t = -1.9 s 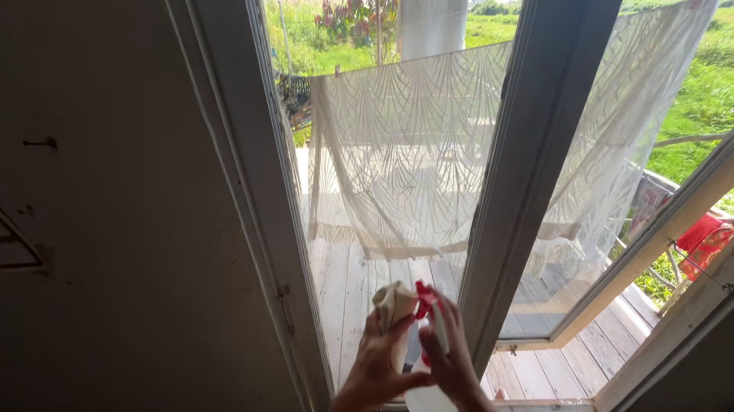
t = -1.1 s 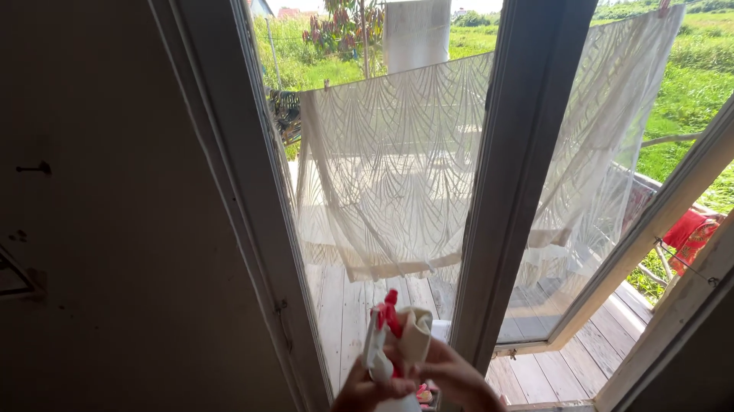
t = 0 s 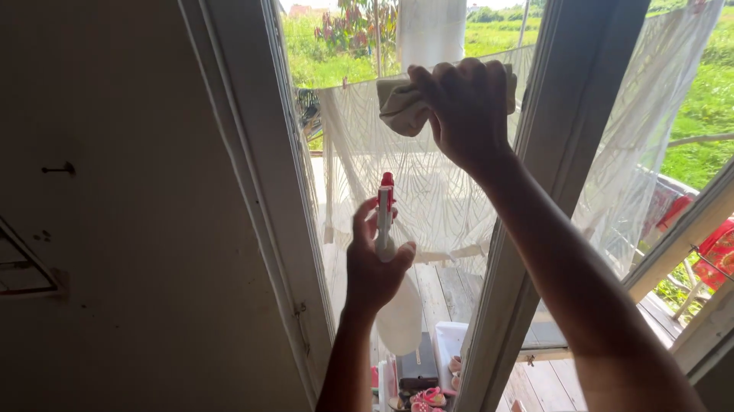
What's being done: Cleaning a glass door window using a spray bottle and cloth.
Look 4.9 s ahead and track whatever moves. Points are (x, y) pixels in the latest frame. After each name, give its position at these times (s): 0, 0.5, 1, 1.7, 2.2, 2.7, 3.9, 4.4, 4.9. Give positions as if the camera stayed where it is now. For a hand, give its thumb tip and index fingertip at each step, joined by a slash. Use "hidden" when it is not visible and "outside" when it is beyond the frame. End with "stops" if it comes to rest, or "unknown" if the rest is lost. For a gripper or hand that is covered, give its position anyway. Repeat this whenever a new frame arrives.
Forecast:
white spray bottle with red nozzle: (393, 280) (401, 302) (394, 310) (386, 320) (383, 316) (379, 318) (397, 316) (410, 315) (404, 315)
folded beige cloth: (427, 98) (441, 268) (432, 261) (420, 251) (409, 152) (414, 185) (431, 66) (440, 276) hidden
left hand: (411, 246)/(379, 202) (412, 270)/(386, 232) (406, 278)/(384, 240) (398, 283)/(374, 244) (393, 285)/(369, 243) (389, 284)/(364, 242) (410, 287)/(386, 245) (422, 287)/(398, 243) (416, 284)/(395, 245)
right hand: (422, 104)/(416, 77) (426, 267)/(428, 270) unknown

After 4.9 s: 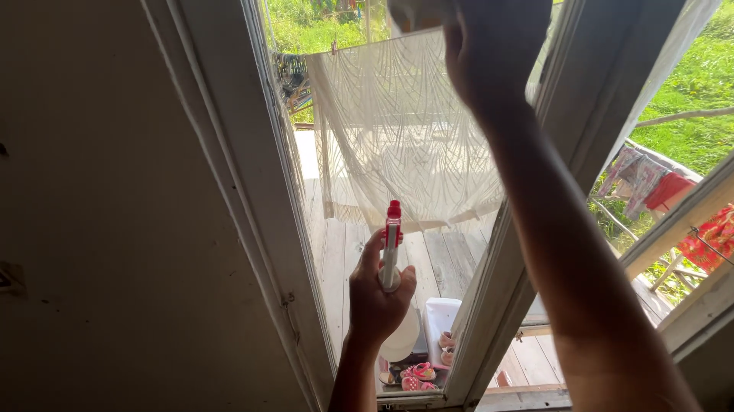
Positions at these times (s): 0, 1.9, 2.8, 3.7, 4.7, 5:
white spray bottle with red nozzle: (396, 304) (410, 303) (396, 313) (357, 318) (341, 333) (334, 334)
folded beige cloth: hidden outside (424, 89) (395, 46) (363, 97) (375, 244)
left hand: (409, 271)/(387, 230) (421, 270)/(394, 225) (405, 277)/(377, 234) (367, 287)/(341, 245) (352, 306)/(331, 263) (345, 307)/(323, 265)

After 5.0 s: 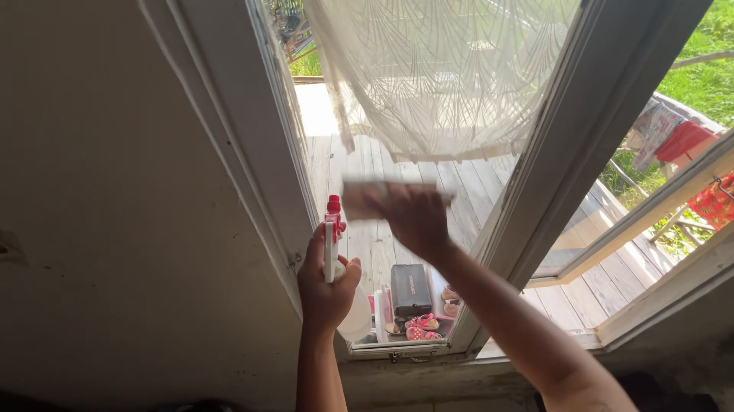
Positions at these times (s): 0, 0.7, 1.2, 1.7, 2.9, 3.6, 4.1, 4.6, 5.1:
white spray bottle with red nozzle: (345, 290) (342, 286) (345, 292) (400, 290) (400, 282) (403, 282) (400, 281) (413, 282) (387, 284)
folded beige cloth: (384, 199) (339, 43) (391, 270) outside (442, 120) outside (431, 206) outside (419, 217)
left hand: (356, 263)/(332, 221) (350, 259)/(326, 214) (354, 264)/(326, 219) (411, 258)/(395, 216) (411, 257)/(387, 211) (416, 256)/(392, 209) (410, 253)/(384, 208) (425, 253)/(407, 207) (397, 258)/(369, 214)
right hand: (390, 200)/(367, 185) (354, 70)/(332, 29) (387, 271)/(366, 259) (472, 7)/outside (445, 124)/(436, 113) (474, 20)/outside (437, 209)/(419, 198) (482, 19)/outside (427, 221)/(405, 210)

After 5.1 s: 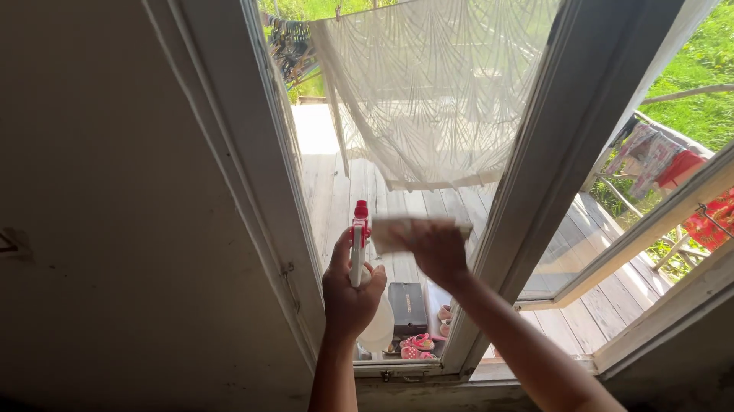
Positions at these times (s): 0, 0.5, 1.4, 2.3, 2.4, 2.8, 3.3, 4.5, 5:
white spray bottle with red nozzle: (369, 296) (365, 304) (367, 305) (392, 309) (395, 308) (379, 302) (373, 310) (368, 299) (355, 301)
folded beige cloth: (407, 235) (380, 17) (428, 39) (463, 80) (451, 21) (413, 190) (419, 150) (397, 58) (389, 214)
left hand: (380, 271)/(355, 229) (375, 277)/(350, 232) (379, 280)/(354, 232) (406, 283)/(394, 239) (410, 281)/(397, 238) (392, 278)/(371, 233) (386, 285)/(367, 237) (381, 273)/(356, 225) (366, 274)/(340, 229)
right hand: (415, 238)/(394, 227) (394, 38)/(382, 11) (449, 71)/(446, 51) (477, 101)/(478, 92) (468, 31)/(465, 9) (415, 188)/(407, 178) (439, 157)/(441, 155) (404, 81)/(415, 69) (402, 208)/(403, 207)

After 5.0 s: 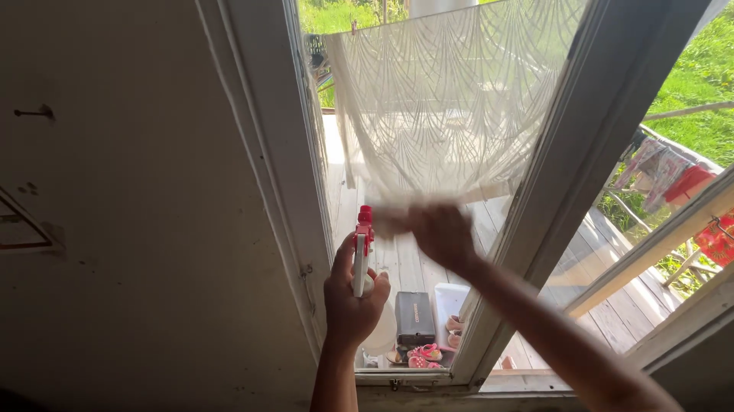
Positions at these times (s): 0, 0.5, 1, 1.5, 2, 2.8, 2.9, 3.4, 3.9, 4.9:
white spray bottle with red nozzle: (372, 302) (361, 301) (378, 304) (395, 299) (396, 304) (390, 299) (392, 300) (394, 295) (391, 318) (532, 302)
folded beige cloth: (404, 220) (369, 158) (411, 164) (429, 138) (451, 187) (421, 256) (421, 249) (445, 86) (426, 252) (515, 324)
left hand: (383, 276)/(358, 232) (373, 279)/(350, 235) (391, 282)/(371, 235) (409, 278)/(392, 230) (410, 278)/(393, 234) (403, 275)/(380, 231) (404, 275)/(383, 230) (408, 272)/(387, 226) (406, 292)/(386, 241) (535, 279)/(513, 234)
right hand: (416, 214)/(417, 214) (384, 163)/(370, 143) (432, 171)/(426, 169) (438, 149)/(433, 135) (465, 201)/(463, 196) (422, 260)/(407, 245) (433, 252)/(412, 240) (462, 102)/(450, 71) (431, 254)/(419, 244) (521, 341)/(516, 314)

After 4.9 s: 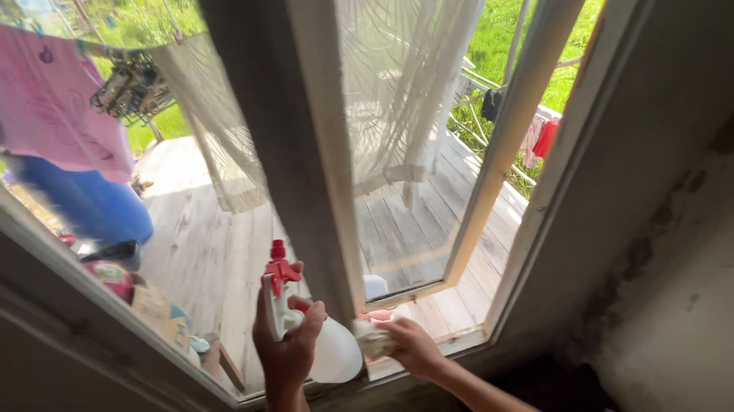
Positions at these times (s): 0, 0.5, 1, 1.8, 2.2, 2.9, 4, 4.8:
white spray bottle with red nozzle: (315, 332) (401, 299) (377, 229) (356, 203) (353, 204) (356, 208) stops
folded beige cloth: (374, 338) hidden hidden (434, 47) (424, 177) (426, 35) (412, 68) (446, 40)
left hand: (318, 309)/(290, 271) (407, 257)/(381, 227) (397, 186)/(375, 155) (365, 155)/(347, 120) (365, 158)/(340, 120) (366, 163)/(342, 124) (367, 170)/(343, 130) (368, 169)/(327, 128)

